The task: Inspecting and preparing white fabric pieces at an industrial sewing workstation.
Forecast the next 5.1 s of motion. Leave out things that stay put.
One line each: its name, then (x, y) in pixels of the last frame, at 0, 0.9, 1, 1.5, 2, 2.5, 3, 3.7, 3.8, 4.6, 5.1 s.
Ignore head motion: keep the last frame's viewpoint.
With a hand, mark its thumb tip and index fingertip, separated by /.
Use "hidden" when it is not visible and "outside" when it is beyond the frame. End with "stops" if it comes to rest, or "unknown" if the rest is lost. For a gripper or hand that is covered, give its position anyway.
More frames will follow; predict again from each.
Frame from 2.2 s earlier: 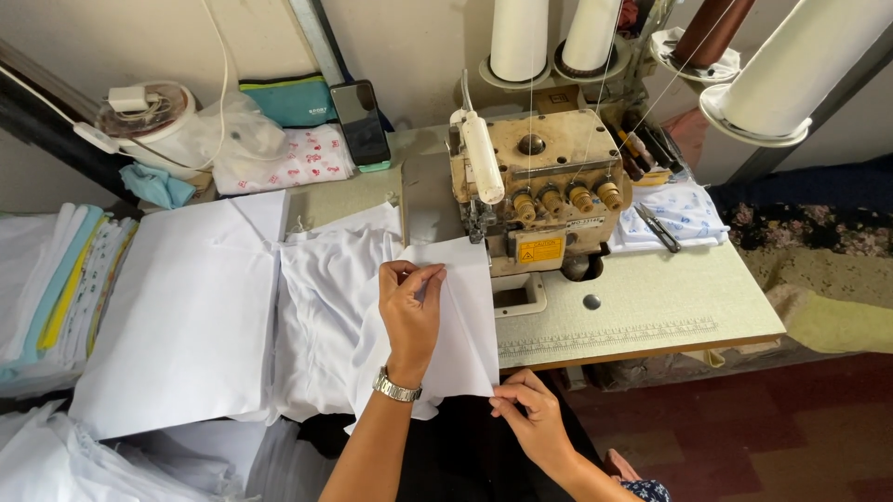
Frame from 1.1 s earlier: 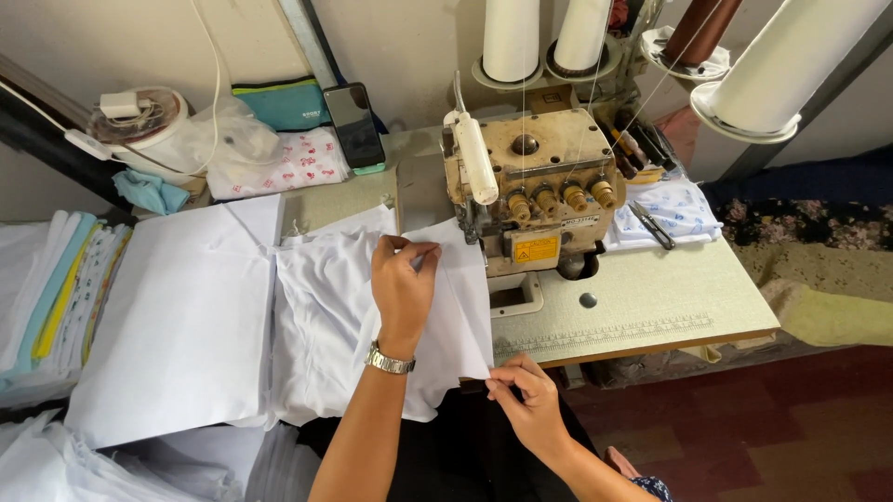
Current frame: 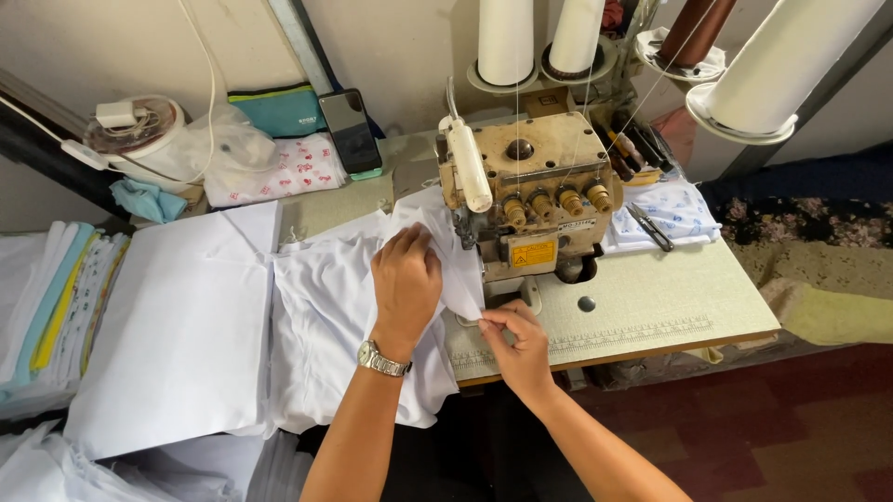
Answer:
white fabric piece: (441, 276) (426, 256) (426, 257) (417, 251) (404, 264) (412, 319) (480, 315) (443, 371) (454, 393) outside (413, 392)
left hand: (430, 250)/(431, 234) (418, 224)/(415, 204) (416, 223)/(412, 205) (405, 221)/(400, 218) (373, 228)/(367, 219) (384, 316)/(380, 297) (457, 335)/(459, 333) (404, 366)/(439, 335) (445, 370)/(437, 353) outside (279, 335)/(275, 292)
right hand: (482, 322)/(480, 313) (475, 272)/(468, 260) (475, 269)/(467, 256) (488, 298)/(479, 283) (488, 344)/(475, 334) (454, 328)/(446, 289) (499, 268)/(493, 262) (461, 368)/(468, 301) (446, 361)/(440, 285) outside/(543, 485) (467, 267)/(472, 267)

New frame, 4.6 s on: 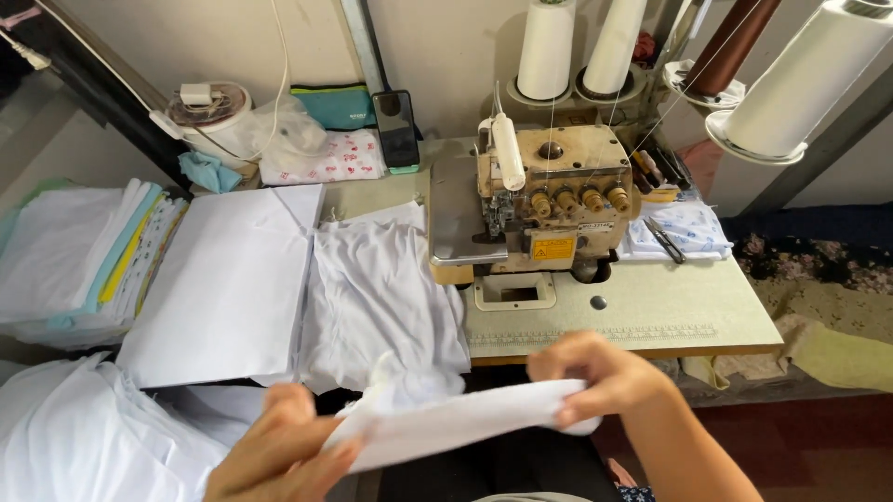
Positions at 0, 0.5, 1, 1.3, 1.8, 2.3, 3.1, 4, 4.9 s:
white fabric piece: (453, 418) (438, 349) (469, 310) (466, 313) (466, 309) (465, 312) (456, 321) (468, 308) (471, 306)
left hand: (313, 423)/(343, 421) (327, 283)/(329, 245) (488, 285)/(488, 254) (471, 272)/(470, 244) (469, 266)/(472, 239) (455, 284)/(462, 259) (432, 436)/(433, 423) (468, 268)/(464, 258) (464, 256)/(467, 254)
right hand: (559, 421)/(553, 409) (495, 246)/(500, 246) (496, 254)/(505, 230) (498, 292)/(506, 279) (495, 289)/(503, 281) (488, 382)/(474, 376) (492, 409)/(471, 395) (498, 382)/(493, 377) (500, 381)/(497, 377)

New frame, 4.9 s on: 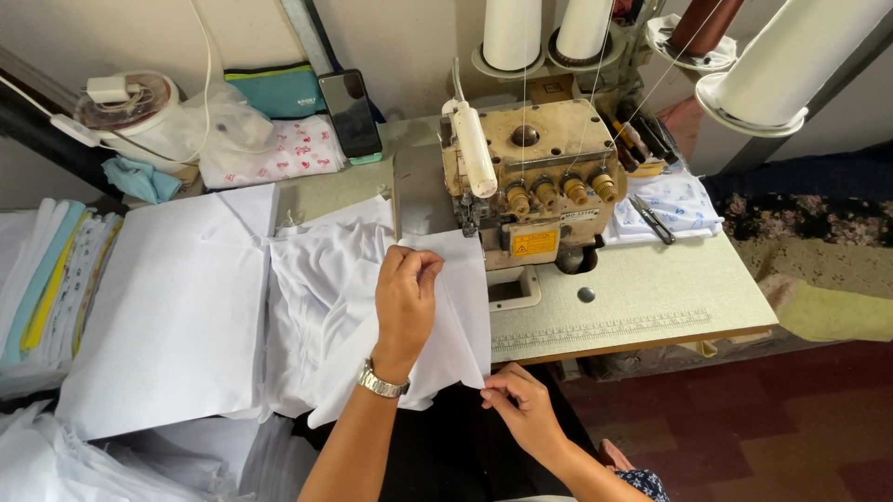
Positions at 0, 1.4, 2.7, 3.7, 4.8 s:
white fabric piece: (446, 318) (449, 310) (443, 270) (431, 242) (415, 233)
left hand: (433, 264)/(437, 261) (433, 252)/(437, 251) (428, 245)/(423, 225) (423, 213)/(412, 189) (390, 205)/(389, 205)
right hand: (486, 393)/(482, 391) (486, 390)/(483, 388) (482, 320)/(479, 316) (478, 260)/(472, 252) (484, 326)/(474, 319)

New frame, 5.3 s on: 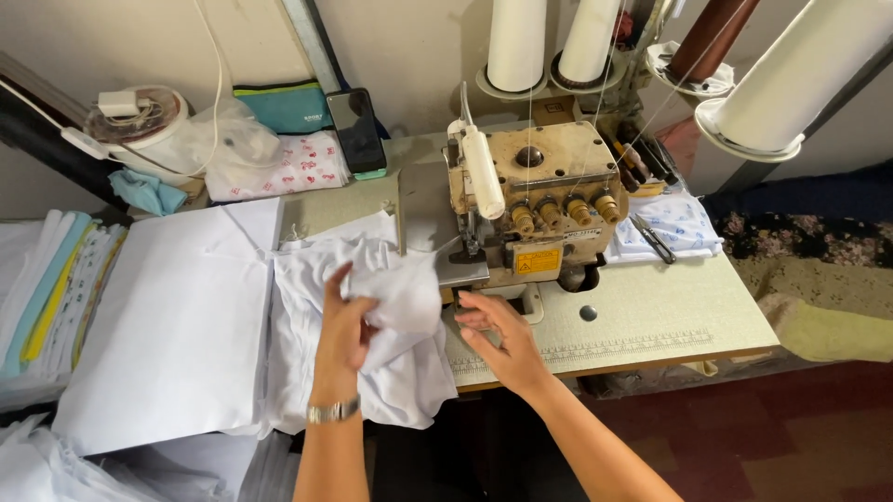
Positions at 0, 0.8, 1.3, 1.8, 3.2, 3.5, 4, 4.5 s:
white fabric piece: (400, 307) (467, 324) (457, 422) outside hidden hidden hidden hidden
small pile of white fabric: (307, 321) (307, 321) (307, 321) (307, 321) (330, 355) (64, 249) (159, 366) (159, 366)
left hand: (373, 301)/(347, 268) (436, 343)/(435, 341) (492, 462)/(444, 391) outside (319, 290)/(282, 298) outside (242, 421)/(234, 410) outside
right hand: (464, 329)/(459, 298) (500, 287)/(497, 277) (475, 410)/(491, 406) (533, 470)/(524, 477) (450, 355)/(437, 351) (446, 359)/(436, 356) (441, 363)/(435, 361) (343, 433)/(332, 435)

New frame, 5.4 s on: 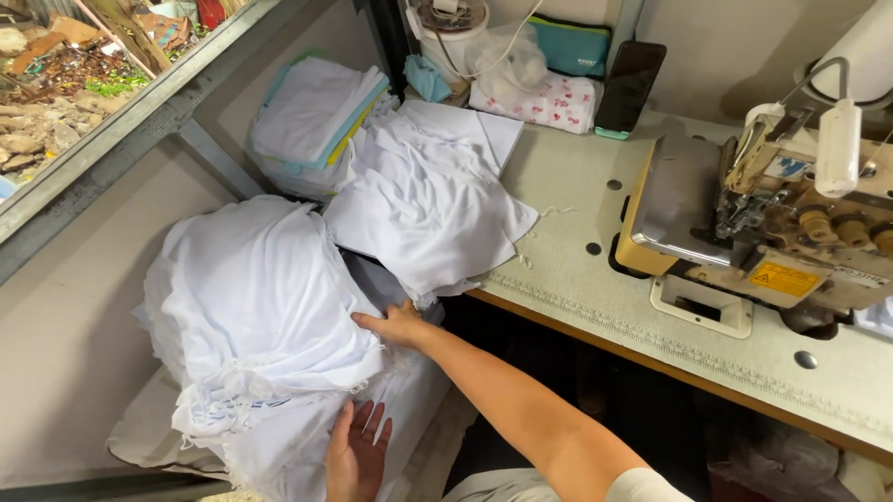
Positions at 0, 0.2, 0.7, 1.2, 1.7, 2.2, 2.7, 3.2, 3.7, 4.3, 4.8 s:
large stack of white fabric: (258, 314) (255, 312) (257, 311) (259, 308) (242, 321) (239, 323) (209, 281) (380, 130) (444, 172) stops
left hand: (348, 406)/(354, 401) (336, 400)/(349, 391) (347, 409)/(340, 385) (361, 405)/(344, 386) (314, 360)/(327, 340) (300, 302)/(305, 292) (336, 335)/(329, 326) (368, 222)/(363, 213) (380, 137)/(367, 137) (402, 117)/(365, 114) (482, 124)/(476, 95)
right hand: (353, 314)/(390, 308) (350, 314)/(383, 307) (342, 325)/(372, 303) (335, 325)/(362, 304) (318, 307)/(338, 272) (320, 327)/(337, 285) (361, 309)/(361, 236) (544, 173)/(543, 153) (513, 212)/(526, 190) (521, 222)/(533, 185) (517, 203)/(514, 178)

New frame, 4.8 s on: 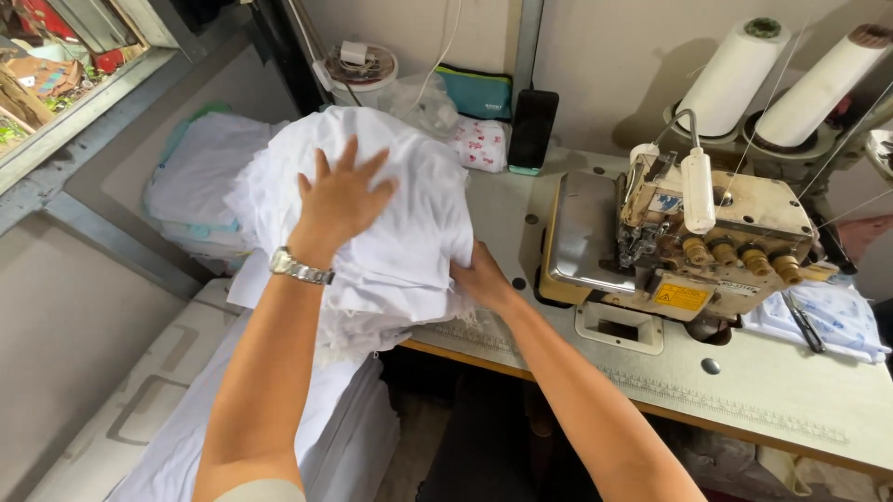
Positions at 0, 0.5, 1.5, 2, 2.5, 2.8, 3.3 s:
white fabric piece: hidden hidden (410, 211) (436, 225) (515, 305) (564, 423) (758, 444)
left hand: (393, 186)/(386, 156) (361, 201)/(350, 177) (436, 280)/(439, 280) (475, 284)/(476, 302) (580, 401)/(528, 409) (525, 441)/(560, 462) (588, 432)/(574, 425)
right hand: (438, 258)/(433, 233) (437, 283)/(434, 264) (495, 291)/(496, 296) (519, 309)/(517, 310) (616, 393)/(622, 388) (625, 468)/(606, 443) outside

